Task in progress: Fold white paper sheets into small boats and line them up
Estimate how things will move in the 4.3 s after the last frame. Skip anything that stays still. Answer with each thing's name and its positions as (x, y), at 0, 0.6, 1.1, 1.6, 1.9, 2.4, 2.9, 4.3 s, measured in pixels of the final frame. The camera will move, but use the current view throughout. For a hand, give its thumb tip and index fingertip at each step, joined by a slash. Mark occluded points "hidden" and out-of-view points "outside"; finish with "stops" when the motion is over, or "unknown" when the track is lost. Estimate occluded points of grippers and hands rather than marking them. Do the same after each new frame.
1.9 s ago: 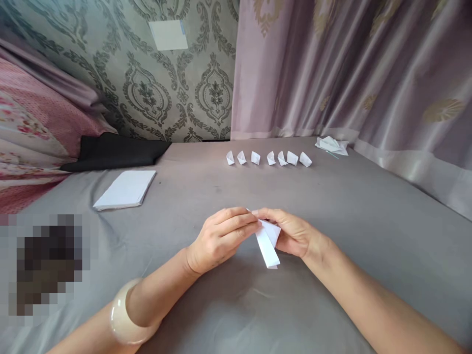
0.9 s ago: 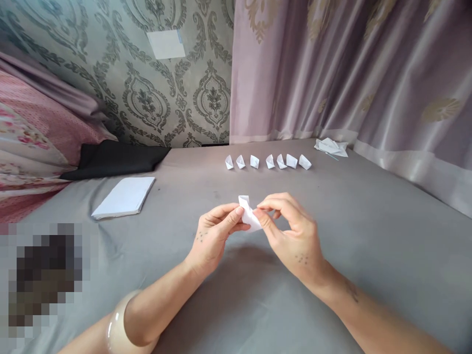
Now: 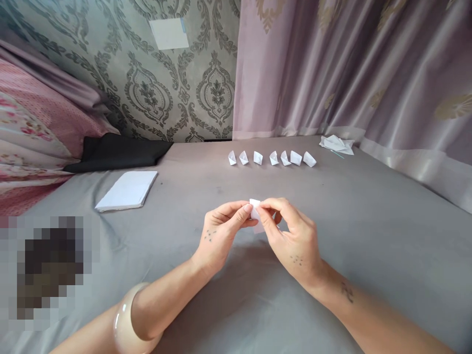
folded white paper: (255, 211) (255, 212) (255, 213) (255, 218) (255, 216) (251, 216) (252, 220) (250, 232)
left hand: (251, 208)/(256, 207) (249, 206)/(254, 207) (250, 211)/(254, 210) (251, 213)/(256, 213) (251, 211)/(256, 212) (245, 205)/(252, 208) (242, 204)/(246, 209) (248, 209)/(249, 215)
right hand: (264, 212)/(261, 212) (264, 222)/(257, 208) (260, 216)/(256, 214) (262, 212)/(256, 215) (265, 214)/(254, 214) (264, 219)/(246, 209) (265, 222)/(249, 215) (252, 218)/(251, 234)

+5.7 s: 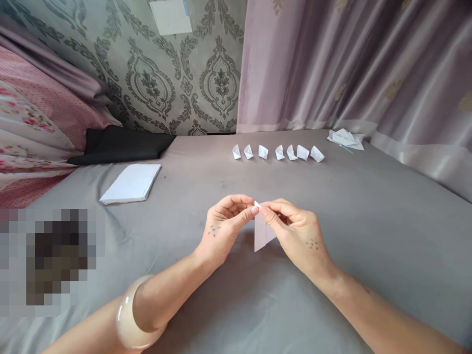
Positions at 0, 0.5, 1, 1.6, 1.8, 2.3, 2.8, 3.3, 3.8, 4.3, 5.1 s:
folded white paper: (262, 228) (261, 237) (258, 242) (253, 244) (253, 241) (264, 221) (262, 215) (246, 207) (249, 211) (246, 217) (256, 233)
left hand: (258, 210)/(254, 205) (251, 209)/(248, 219) (252, 203)/(244, 217) (256, 206)/(237, 223) (252, 204)/(234, 223) (262, 214)/(259, 220) (260, 216)/(262, 214) (240, 211)/(245, 207) (244, 214)/(247, 200) (248, 213)/(250, 199) (257, 227)/(259, 202)
right hand: (263, 209)/(255, 211) (253, 212)/(252, 220) (250, 214)/(254, 227) (249, 218)/(249, 228) (250, 215)/(247, 225) (267, 198)/(265, 209) (266, 201)/(264, 210) (251, 224)/(260, 209) (262, 216)/(262, 228) (263, 219)/(263, 230) (269, 205)/(269, 218)

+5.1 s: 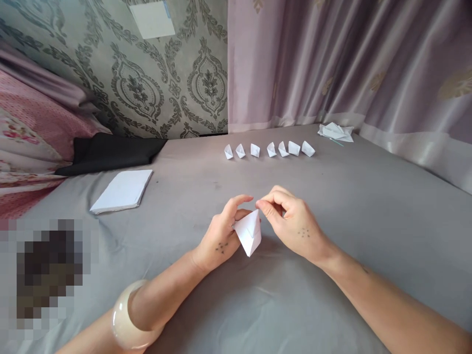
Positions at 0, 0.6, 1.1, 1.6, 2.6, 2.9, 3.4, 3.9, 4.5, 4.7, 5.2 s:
folded white paper: (249, 231) (254, 223) (256, 229) (250, 219) (251, 223) (255, 215) (252, 218) (248, 215) (249, 212) (247, 213) (244, 202)
left hand: (249, 225)/(250, 200) (256, 218)/(256, 205) (256, 216)/(263, 219) (250, 209)/(255, 207) (251, 211)/(252, 219) (249, 207)/(249, 217) (250, 210)/(241, 218) (244, 204)/(239, 215) (247, 207)/(240, 214) (245, 206)/(238, 214) (240, 199)/(244, 201)
right hand: (259, 202)/(260, 215) (258, 202)/(256, 212) (255, 208)/(254, 216) (255, 210)/(247, 213) (247, 222)/(247, 227) (250, 214)/(250, 219) (250, 211)/(247, 216) (245, 223)/(245, 220) (244, 224)/(245, 222) (248, 210)/(246, 217) (254, 199)/(252, 199)

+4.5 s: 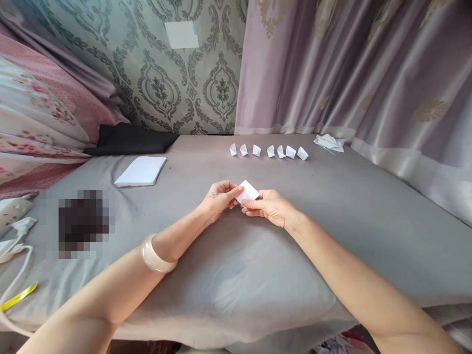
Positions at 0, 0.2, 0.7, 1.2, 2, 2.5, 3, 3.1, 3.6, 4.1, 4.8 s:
left hand: (246, 187)/(240, 194) (244, 187)/(238, 194) (240, 185)/(243, 187) (241, 195)/(244, 189) (236, 188)/(236, 194) (235, 187)/(234, 192) (235, 187)/(233, 193) (236, 187)/(233, 193) (236, 188)/(232, 193) (238, 186)/(244, 190) (232, 188)/(234, 192)
right hand: (242, 201)/(243, 200) (246, 192)/(245, 197) (252, 187)/(250, 187) (255, 191)/(248, 191) (252, 186)/(252, 193) (252, 186)/(255, 193) (250, 186)/(255, 194) (250, 186)/(255, 194) (251, 186)/(257, 193) (257, 180)/(254, 180) (252, 193)/(241, 193)

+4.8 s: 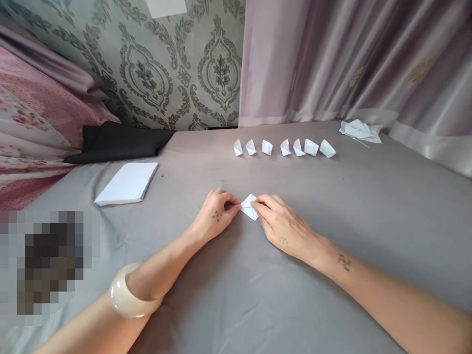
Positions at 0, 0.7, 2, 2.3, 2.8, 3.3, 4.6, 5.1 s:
left hand: (238, 206)/(240, 209) (237, 205)/(236, 209) (242, 204)/(242, 208) (252, 201)/(244, 191) (248, 202)/(249, 202) (245, 205)/(247, 205) (240, 207)/(236, 213) (241, 209)/(235, 216)
right hand: (264, 213)/(250, 212) (257, 218)/(249, 210) (254, 204)/(247, 199) (256, 199)/(259, 199) (255, 202)/(255, 191) (266, 201)/(262, 208) (259, 205)/(261, 211) (259, 206)/(265, 213)

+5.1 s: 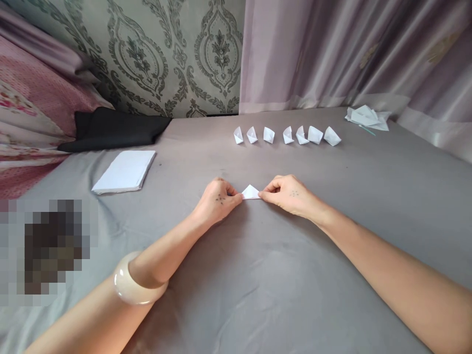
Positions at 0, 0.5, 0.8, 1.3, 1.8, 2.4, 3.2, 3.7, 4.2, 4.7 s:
left hand: (242, 197)/(236, 204) (239, 197)/(250, 193) (241, 198)/(257, 200) (242, 198)/(258, 200) (242, 197)/(257, 200) (237, 196)/(237, 190) (241, 194)/(239, 195) (247, 195)/(240, 195) (253, 200)/(247, 195) (249, 185)/(248, 189)
right hand: (260, 194)/(266, 201) (260, 195)/(266, 199) (262, 193)/(266, 195) (267, 195)/(258, 169) (270, 193)/(266, 187) (247, 217)/(246, 196) (255, 211)/(251, 202) (259, 206)/(260, 207) (261, 197)/(258, 198) (266, 188)/(265, 184)

